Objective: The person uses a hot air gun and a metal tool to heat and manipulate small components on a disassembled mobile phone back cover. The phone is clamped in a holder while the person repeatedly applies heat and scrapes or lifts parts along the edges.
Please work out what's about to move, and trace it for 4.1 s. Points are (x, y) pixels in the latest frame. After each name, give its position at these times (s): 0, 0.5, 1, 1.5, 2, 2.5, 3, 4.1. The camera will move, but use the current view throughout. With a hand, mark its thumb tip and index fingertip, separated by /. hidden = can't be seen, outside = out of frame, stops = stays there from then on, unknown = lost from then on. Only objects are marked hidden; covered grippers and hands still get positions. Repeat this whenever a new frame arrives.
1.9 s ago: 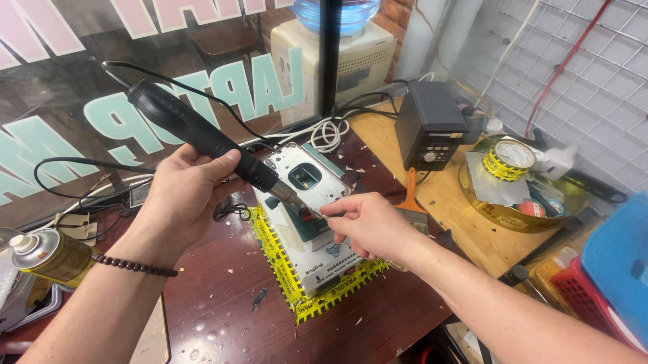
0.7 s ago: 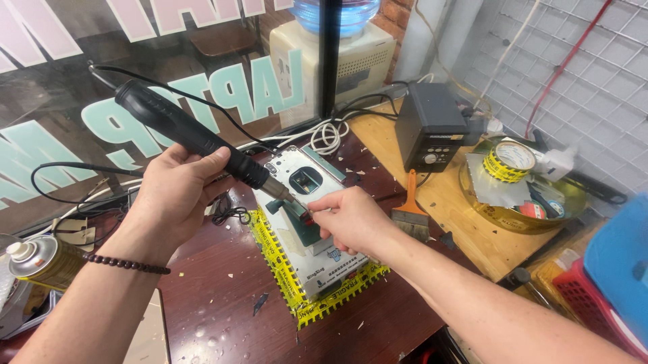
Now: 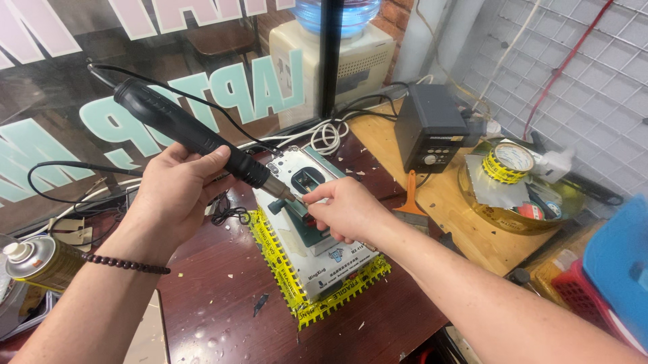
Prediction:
black hot air gun: (199, 136) (221, 128) (226, 128) (230, 122) (230, 124) (228, 123) (222, 122) (207, 112)
thin metal scraping tool: (308, 203) (357, 197) (343, 199) (338, 196) (329, 187) (328, 184) (320, 179) (304, 166)
left hand: (221, 151)/(221, 147) (245, 141)/(246, 137) (253, 141)/(252, 133) (257, 137)/(255, 127) (258, 137)/(256, 131) (256, 137)/(253, 129) (250, 137)/(249, 127) (236, 124)/(235, 120)
right hand: (311, 211)/(302, 202) (357, 207)/(353, 197) (351, 209)/(338, 201) (339, 202)/(329, 197) (336, 198)/(326, 193) (337, 194)/(325, 188) (327, 187)/(315, 183) (313, 174)/(301, 168)

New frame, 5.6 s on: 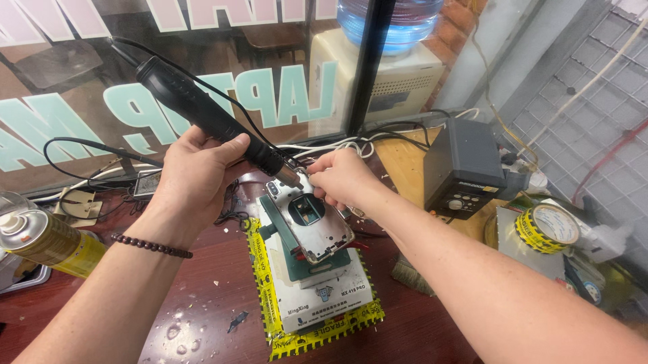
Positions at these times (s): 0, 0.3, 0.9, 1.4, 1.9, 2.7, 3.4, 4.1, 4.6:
black hot air gun: (215, 119) (207, 115) (202, 107) (205, 109) (195, 109) (202, 112) (206, 114) (201, 117) (195, 123)
left hand: (242, 136)/(242, 128) (236, 132)/(236, 125) (234, 122)/(229, 115) (236, 123)/(232, 116) (227, 123)/(223, 118) (233, 127)/(228, 121) (236, 130)/(234, 123) (232, 130)/(226, 123) (226, 133)/(222, 127)

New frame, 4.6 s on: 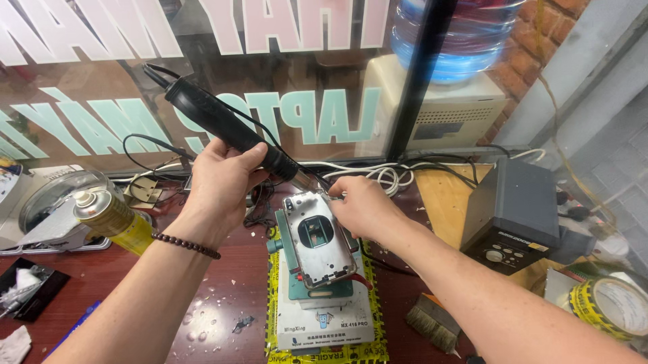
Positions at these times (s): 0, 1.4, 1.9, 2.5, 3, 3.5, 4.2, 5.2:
black hot air gun: (236, 134) (237, 133) (238, 136) (233, 134) (229, 133) (230, 133) (207, 132) (223, 138)
thin metal scraping tool: (334, 196) (328, 195) (331, 198) (329, 196) (330, 195) (329, 196) (335, 169) (331, 195)
left hand: (261, 146)/(259, 141) (262, 145)/(259, 139) (263, 147)/(260, 140) (260, 145)/(258, 138) (257, 145)/(256, 138) (257, 145)/(255, 139) (233, 144)/(232, 140) (249, 148)/(246, 146)
right hand: (330, 205)/(330, 197) (333, 202)/(332, 201) (333, 202)/(333, 202) (334, 201)/(332, 203) (337, 200)/(336, 203) (339, 199)/(335, 200) (334, 172)/(337, 179) (341, 196)/(334, 194)

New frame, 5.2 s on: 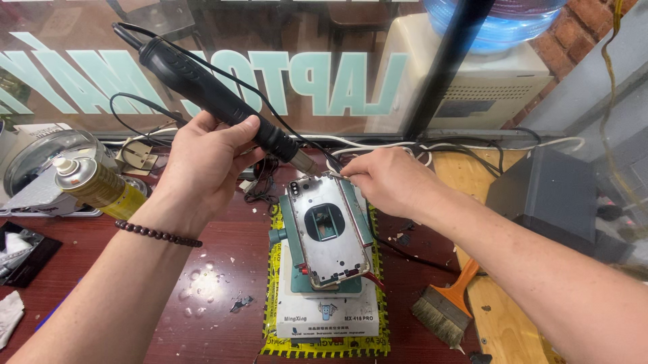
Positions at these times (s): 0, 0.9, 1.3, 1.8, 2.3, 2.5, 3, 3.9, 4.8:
black hot air gun: (223, 104) (232, 100) (224, 108) (281, 116) (289, 114) (287, 116) (270, 106) (250, 94) (247, 95)
thin metal scraping tool: (342, 175) (341, 175) (360, 177) (365, 233) (377, 243) (373, 240) (362, 214) (349, 180) (347, 178)
left hand: (252, 117)/(250, 115) (263, 115)/(260, 109) (252, 123)/(250, 120) (303, 131)/(306, 129) (309, 135)/(310, 133) (305, 137)/(308, 135) (290, 129)/(290, 129) (273, 113)/(275, 110) (272, 114)/(271, 111)
right hand: (353, 177)/(344, 174) (352, 177)/(341, 174) (367, 185)/(353, 171) (374, 249)/(367, 238) (381, 257)/(376, 246) (379, 255)/(373, 244) (364, 225)/(358, 217) (353, 191)/(348, 185) (350, 188)/(346, 181)

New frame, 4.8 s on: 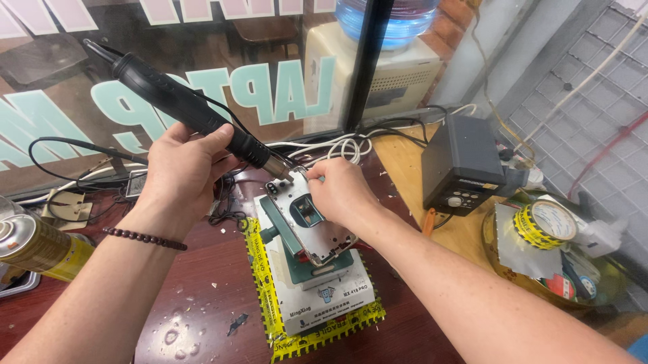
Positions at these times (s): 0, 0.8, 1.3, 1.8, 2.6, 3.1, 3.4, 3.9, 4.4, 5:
black hot air gun: (197, 114) (200, 106) (191, 112) (173, 115) (171, 114) (184, 114) (188, 121) (178, 116) (159, 136) (161, 156)
thin metal scraping tool: (308, 175) (303, 176) (300, 186) (295, 194) (283, 183) (295, 187) (296, 190) (346, 163) (380, 238) (296, 149)
left hand: (227, 128)/(225, 126) (230, 119)/(226, 116) (220, 124)/(217, 120) (204, 129)/(202, 126) (200, 129)/(198, 125) (213, 130)/(211, 126) (216, 134)/(215, 133) (208, 128)/(207, 129) (178, 137)/(178, 134) (183, 164)/(183, 159)
right hand: (313, 182)/(307, 178) (310, 184)/(303, 180) (304, 191)/(298, 187) (301, 200)/(296, 195) (293, 185)/(289, 181) (303, 194)/(298, 190) (302, 196)/(296, 192) (331, 170)/(336, 162) (359, 254)/(361, 244) (292, 159)/(298, 162)

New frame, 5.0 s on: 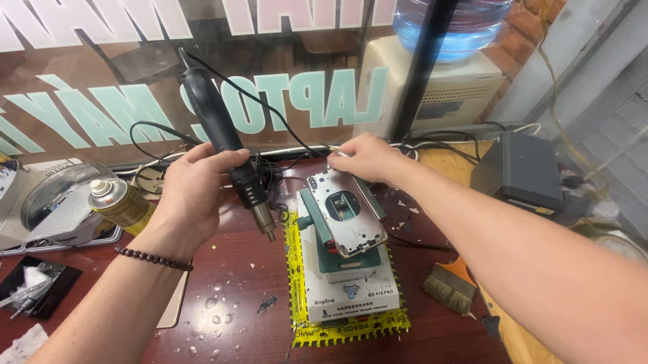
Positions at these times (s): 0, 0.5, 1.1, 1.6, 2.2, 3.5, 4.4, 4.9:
black hot air gun: (225, 145) (252, 132) (285, 125) (305, 120) (312, 117) (284, 113) (294, 120) (300, 117)
thin metal scraping tool: (341, 153) (391, 182) (402, 231) (411, 227) (390, 271) (411, 188) (399, 249) (390, 239)
phone with exposed silver back: (345, 211) (334, 202) (338, 204) (338, 204) (338, 204) (340, 212) stops
left hand: (241, 153)/(242, 149) (266, 143)/(265, 141) (302, 133)/(303, 136) (322, 134)/(323, 134) (330, 133)/(330, 129) (300, 128)/(302, 131) (310, 134)/(310, 137) (316, 132)/(316, 138)
right hand: (336, 161)/(342, 165) (375, 192)/(383, 197) (376, 238)/(380, 239) (411, 237)/(407, 247) (395, 216)/(385, 222) (391, 196)/(389, 197) (371, 260)/(394, 232) (366, 259)/(399, 262)

